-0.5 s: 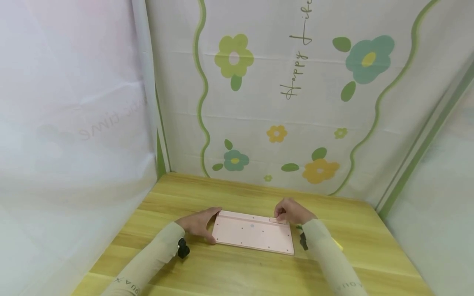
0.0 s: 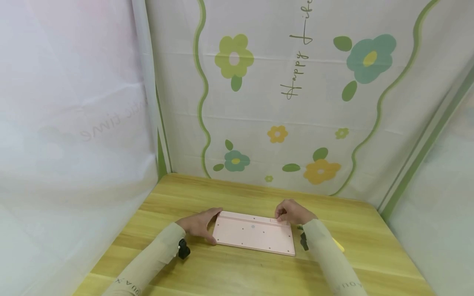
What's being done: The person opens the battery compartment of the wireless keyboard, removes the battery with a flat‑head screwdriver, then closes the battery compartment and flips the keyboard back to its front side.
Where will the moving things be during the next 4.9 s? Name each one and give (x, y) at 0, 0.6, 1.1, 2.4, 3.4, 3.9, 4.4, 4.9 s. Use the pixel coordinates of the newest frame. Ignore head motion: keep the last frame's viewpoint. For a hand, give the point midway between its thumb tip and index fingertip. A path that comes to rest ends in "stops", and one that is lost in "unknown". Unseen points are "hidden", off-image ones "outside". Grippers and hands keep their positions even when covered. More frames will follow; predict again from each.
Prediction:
pink wireless keyboard with white keys: hidden (254, 233) (254, 233) (253, 233) (249, 218) (248, 205) (250, 205) (257, 206)
right hand: (278, 223) (278, 223) (278, 228) (289, 242) (278, 238) (260, 230) (257, 229) (282, 195)

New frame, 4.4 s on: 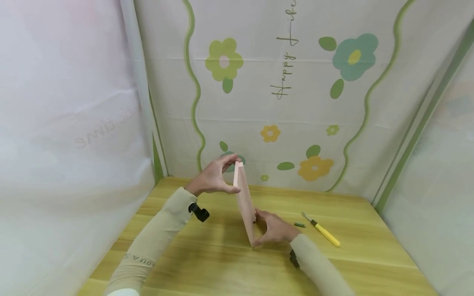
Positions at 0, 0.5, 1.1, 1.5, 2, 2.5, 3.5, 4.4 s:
pink wireless keyboard with white keys: (245, 204) (252, 204) (255, 204) (255, 204) (257, 203) (260, 198) (252, 214) (251, 224)
left hand: (239, 173) (251, 172) (261, 184) (259, 200) (254, 227) (251, 224) (219, 216) (221, 219)
right hand: (254, 227) (276, 193) (257, 171) (254, 174) (256, 174) (267, 169) (287, 215) (284, 228)

